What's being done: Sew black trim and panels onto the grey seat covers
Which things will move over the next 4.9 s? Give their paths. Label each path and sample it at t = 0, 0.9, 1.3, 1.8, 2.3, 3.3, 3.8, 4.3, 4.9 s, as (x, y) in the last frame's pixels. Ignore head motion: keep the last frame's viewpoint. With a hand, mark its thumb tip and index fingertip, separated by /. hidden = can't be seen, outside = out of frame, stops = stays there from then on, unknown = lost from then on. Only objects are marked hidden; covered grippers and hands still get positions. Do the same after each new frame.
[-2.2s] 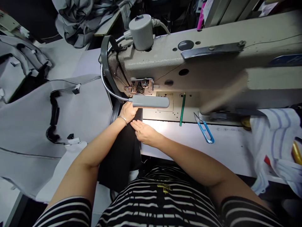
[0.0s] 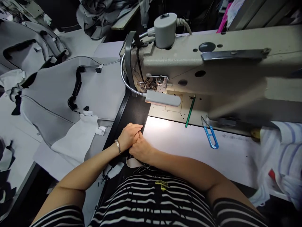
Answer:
grey seat cover with black panel: (78, 110) (80, 100) (80, 98) (79, 95) (83, 94) (87, 79) (115, 102) (115, 93) (89, 84)
left hand: (138, 130)/(142, 130) (146, 110)/(149, 111) (146, 105)/(148, 104) (143, 127)/(147, 126) (142, 128)/(146, 128) (146, 107)/(150, 108) (147, 111)/(148, 108) (145, 116)/(149, 113) (148, 116)/(153, 114)
right hand: (131, 147)/(132, 148) (143, 121)/(144, 125) (142, 113)/(140, 114) (138, 140)/(137, 136) (134, 145)/(135, 137) (137, 117)/(139, 113) (161, 134)/(162, 134) outside outside

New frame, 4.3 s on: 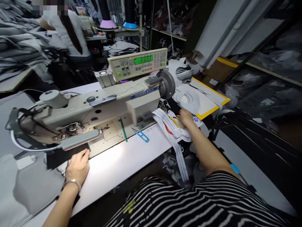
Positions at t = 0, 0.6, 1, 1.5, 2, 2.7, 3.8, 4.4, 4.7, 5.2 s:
grey seat cover with black panel: (19, 164) outside outside outside outside outside outside outside outside outside
narrow black strap: hidden (182, 102) (98, 170) (86, 165) (87, 165) (82, 146) (83, 143) hidden hidden hidden
left hand: (86, 157)/(90, 151) (89, 155)/(94, 150) (99, 149)/(102, 148) (84, 160)/(90, 163) (88, 161)/(94, 165) (74, 145)/(78, 144) (82, 145)/(85, 148) (79, 149)/(83, 147) (79, 151)/(84, 149) (79, 152)/(85, 149)
right hand: (178, 116)/(180, 114) (185, 103)/(184, 103) (107, 183)/(111, 185) (90, 157)/(91, 157) (89, 155)/(93, 155) (88, 159)/(84, 152) (89, 159)/(84, 152) (87, 158)/(84, 160) (80, 173)/(77, 160) (94, 146)/(89, 148)

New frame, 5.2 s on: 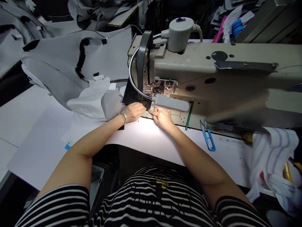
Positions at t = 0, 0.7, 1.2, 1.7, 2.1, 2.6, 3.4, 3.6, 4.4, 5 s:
grey seat cover with black panel: (83, 76) (81, 73) (76, 76) (76, 76) (66, 90) (44, 146) (16, 165) (19, 162) (52, 137) (21, 156)
narrow black strap: hidden hidden hidden hidden hidden (85, 73) (80, 78) (80, 77) hidden hidden
left hand: (143, 111)/(146, 111) (146, 102)/(145, 103) (139, 110)/(142, 105) (88, 103)/(93, 100) (79, 122)/(85, 123) (83, 189)/(90, 176) (120, 112)/(121, 104) (118, 107)/(120, 104) (137, 110)/(141, 104) (123, 116)/(125, 113)
right hand: (154, 114)/(149, 112) (154, 111)/(152, 109) (155, 112)/(151, 108) (146, 111)/(138, 102) (142, 117)/(137, 103) (136, 127)/(132, 124) (138, 121)/(139, 115) (139, 116)/(137, 111) unknown

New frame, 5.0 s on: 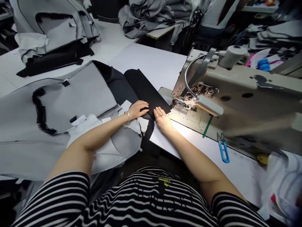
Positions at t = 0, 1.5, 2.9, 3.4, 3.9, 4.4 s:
grey seat cover with black panel: (71, 117) (90, 119) (86, 104) (93, 100) (95, 101) (95, 101)
left hand: (149, 111)/(150, 109) (161, 104)/(151, 118) (157, 96)/(157, 98) (158, 98)/(158, 101) stops
right hand: (157, 117)/(153, 110) (149, 122)/(152, 111) (147, 109)/(145, 106) (147, 109)/(146, 109) (147, 108)/(145, 106) (146, 108)/(145, 106)

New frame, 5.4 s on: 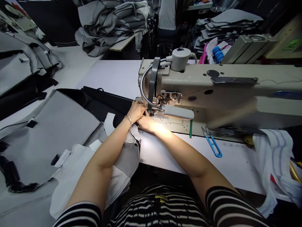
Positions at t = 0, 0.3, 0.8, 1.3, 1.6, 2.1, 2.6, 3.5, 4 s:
grey seat cover with black panel: (59, 145) (61, 145) (65, 143) (62, 145) (61, 146) (63, 145) (65, 146) (66, 147) (68, 145)
left hand: (144, 110)/(147, 111) (145, 111)/(148, 113) (146, 112)/(148, 114) (147, 110)/(145, 111) (147, 110)/(145, 111) (148, 112)/(149, 114) (147, 115)/(150, 116) (149, 114)/(148, 117) unknown
right hand: (140, 124)/(137, 124) (141, 127)/(139, 127) (143, 128)/(141, 129) (140, 129)/(137, 127) (140, 128)/(137, 127) (141, 131)/(142, 130) (142, 131)/(142, 129) (142, 130)/(141, 128) (140, 128)/(139, 127)

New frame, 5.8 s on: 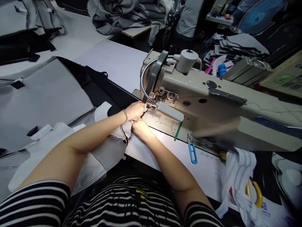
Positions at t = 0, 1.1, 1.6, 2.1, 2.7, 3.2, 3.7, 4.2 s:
grey seat cover with black panel: (50, 117) (51, 117) (52, 118) (53, 120) (56, 119) (60, 118) (64, 116) (64, 119)
narrow black strap: (104, 74) hidden hidden (109, 71) (111, 72) hidden hidden hidden
left hand: (142, 111)/(141, 114) (143, 112)/(143, 114) (140, 115)/(141, 119) (143, 111)/(145, 114) (139, 116)/(141, 119) (142, 111)/(142, 113) (146, 110)/(144, 113) (144, 121)/(147, 120)
right hand: (132, 126)/(132, 126) (137, 125)/(137, 126) (137, 125)/(137, 124) (141, 123)/(139, 124) (138, 130)/(136, 132) (140, 127)/(140, 130) (143, 124)/(142, 126) (141, 123)/(143, 127)

